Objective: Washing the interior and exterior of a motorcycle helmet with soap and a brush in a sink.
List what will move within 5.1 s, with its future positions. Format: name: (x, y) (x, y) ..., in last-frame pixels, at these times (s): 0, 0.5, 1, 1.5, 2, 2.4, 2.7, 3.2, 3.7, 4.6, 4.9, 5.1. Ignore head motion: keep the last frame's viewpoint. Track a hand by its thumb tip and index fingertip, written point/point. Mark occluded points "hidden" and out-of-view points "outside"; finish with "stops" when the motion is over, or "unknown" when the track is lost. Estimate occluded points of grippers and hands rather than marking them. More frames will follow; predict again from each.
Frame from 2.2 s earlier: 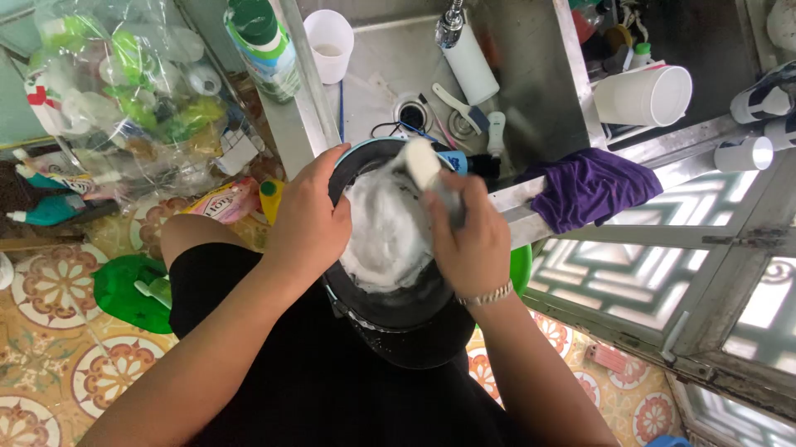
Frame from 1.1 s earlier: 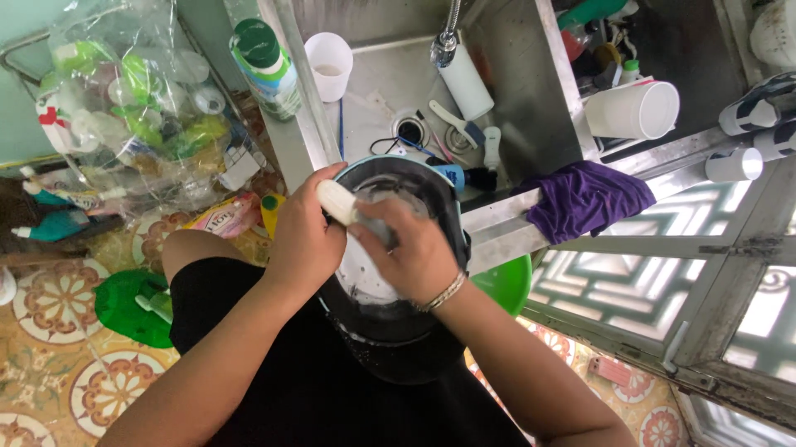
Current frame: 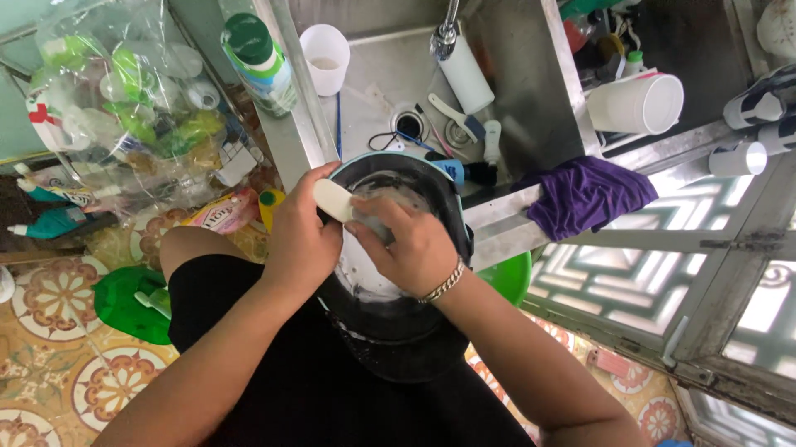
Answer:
black and light blue motorcycle helmet: (392, 258) (396, 260) (401, 265) (403, 261) (404, 256) (404, 253) (396, 251) (405, 251) stops
white scrub brush with grey handle: (352, 212) (383, 188) (404, 168) (364, 194) (442, 168) (482, 189) (398, 227) (433, 183) (441, 191) (419, 225) (421, 230) (411, 260)
right hand: (351, 232)/(356, 204) (383, 207)/(391, 192) (408, 178)/(404, 154) (370, 207)/(359, 185) (438, 180)/(443, 159) (481, 197)/(487, 180) (414, 247)/(397, 217) (433, 195)/(440, 175) (439, 202)/(444, 181) (428, 247)/(419, 231) (416, 244)/(424, 236) (405, 263)/(418, 255)

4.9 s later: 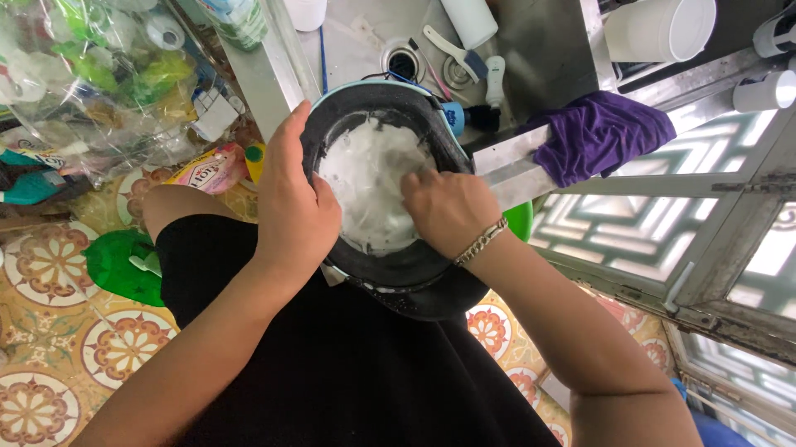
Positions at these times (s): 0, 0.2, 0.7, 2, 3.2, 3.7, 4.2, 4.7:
white scrub brush with grey handle: (413, 181) (403, 215) (402, 239) (393, 221) (375, 231) (393, 221) (473, 117) (477, 113)
left hand: (317, 175)/(302, 105) (315, 174)/(300, 104) (315, 174)/(302, 102) (315, 171)/(308, 99) (320, 174)/(309, 103) (318, 174)/(309, 102) (331, 166)/(334, 96) (379, 207)/(384, 202)
right hand: (407, 197)/(416, 188) (396, 219)/(410, 210) (401, 253)/(405, 238) (390, 238)/(400, 226) (359, 236)/(371, 232) (381, 233)/(390, 218) (430, 164)/(462, 130) (442, 168)/(457, 128)

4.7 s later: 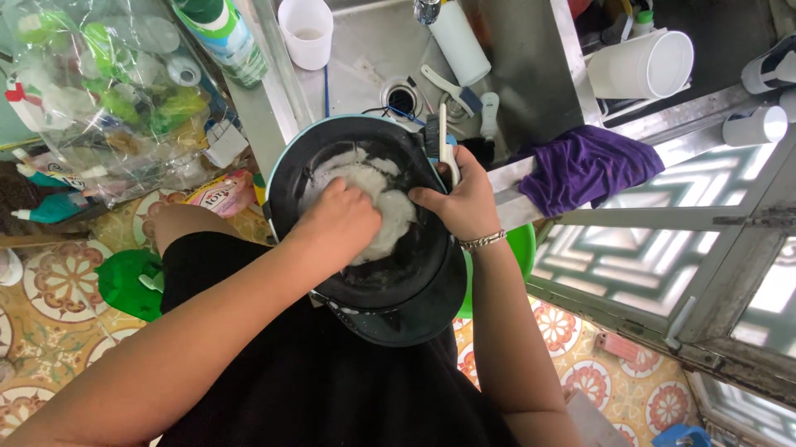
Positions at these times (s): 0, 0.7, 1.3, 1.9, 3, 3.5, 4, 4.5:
white scrub brush with grey handle: (444, 144) (446, 149) (447, 152) (448, 153) (453, 158) (452, 159) (454, 161) (455, 167)
left hand: (356, 230)/(362, 225) (386, 219)/(380, 185) (396, 242)/(385, 178) (410, 240)/(379, 204) (386, 242)/(385, 181) (380, 217)/(385, 205) (417, 244)/(388, 217) (431, 188)/(399, 201)
right hand: (411, 194)/(427, 157) (413, 197)/(434, 169) (413, 199)/(435, 177) (414, 200)/(436, 176) (420, 200)/(445, 184) (421, 203)/(444, 184) (420, 199)/(442, 184) (433, 194)/(443, 187)

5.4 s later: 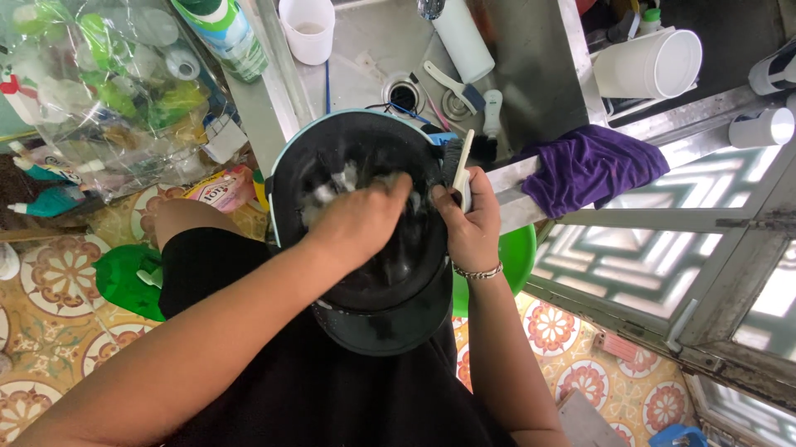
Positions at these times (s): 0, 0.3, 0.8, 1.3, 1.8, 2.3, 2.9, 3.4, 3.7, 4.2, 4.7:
white scrub brush with grey handle: (460, 170) (462, 171) (461, 171) (459, 169) (394, 233) (412, 221) (414, 150) (422, 148) (422, 144) (421, 170) (394, 192)
left hand: (383, 202)/(392, 181) (420, 188)/(390, 196) (415, 167)/(395, 165) (391, 181)/(383, 166) (378, 172)/(390, 165) (389, 164)/(401, 158) (388, 190)/(400, 165) (386, 198)/(401, 167) (386, 200)/(402, 163) (387, 206)/(398, 165) (382, 216)/(386, 150)
right hand: (437, 191)/(449, 191) (437, 191)/(445, 187) (438, 190)/(448, 187) (439, 184)/(468, 180) (388, 250)/(391, 232) (416, 246)/(419, 213) (412, 167)/(423, 146) (417, 156)/(428, 142) (418, 151)/(430, 139) (416, 181)/(428, 167) (394, 208)/(402, 180)

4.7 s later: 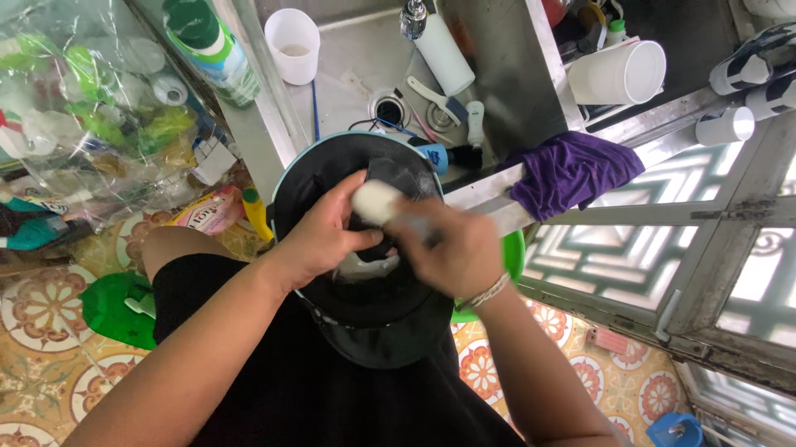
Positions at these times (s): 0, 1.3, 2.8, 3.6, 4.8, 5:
white scrub brush with grey handle: (396, 214) (384, 198) (377, 224) (400, 178) (407, 210) (417, 197)
left hand: (383, 237)/(383, 173) (387, 242)/(389, 171) (369, 233)/(392, 180) (383, 224)/(386, 169) (384, 224)/(379, 159) (383, 222)/(378, 158)
right hand: (396, 229)/(403, 203) (387, 218)/(397, 200) (393, 223)/(404, 202) (402, 186)/(418, 172) (407, 217)/(417, 195) (431, 198)/(444, 176)

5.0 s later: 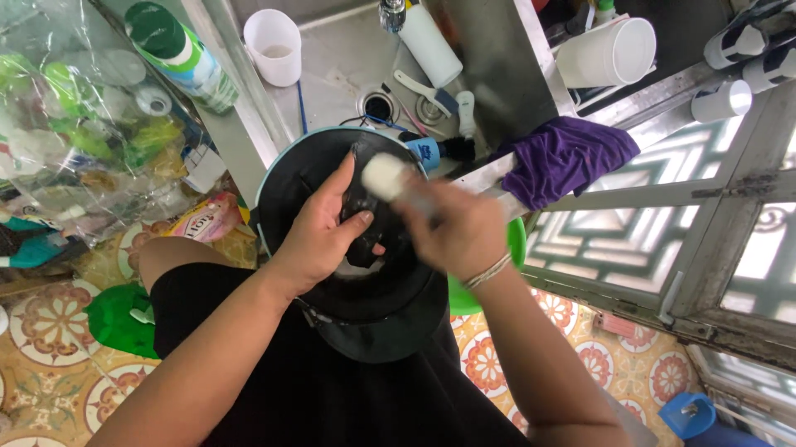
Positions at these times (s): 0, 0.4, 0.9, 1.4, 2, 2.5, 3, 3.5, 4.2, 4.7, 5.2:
white scrub brush with grey handle: (402, 190) (434, 188) (420, 221) (414, 195) (404, 186) (400, 232) (361, 258) (350, 228) (420, 198) (349, 191) (367, 159)
left hand: (371, 217)/(362, 152) (372, 220)/(364, 153) (372, 221)/(365, 156) (372, 236)/(366, 153) (366, 246)/(359, 157) (343, 230)/(356, 196) (357, 236)/(364, 216) (360, 230)/(329, 184) (371, 176)/(378, 176) (375, 213)/(369, 162) (377, 212)/(360, 154)
right hand: (417, 189)/(428, 167) (425, 215)/(430, 188) (419, 237)/(417, 216) (415, 206)/(428, 183) (404, 196)/(416, 179) (395, 246)/(402, 221) (374, 264)/(371, 251) (371, 269)/(356, 248) (417, 222)/(418, 193) (362, 196)/(367, 176) (378, 158)/(390, 133)

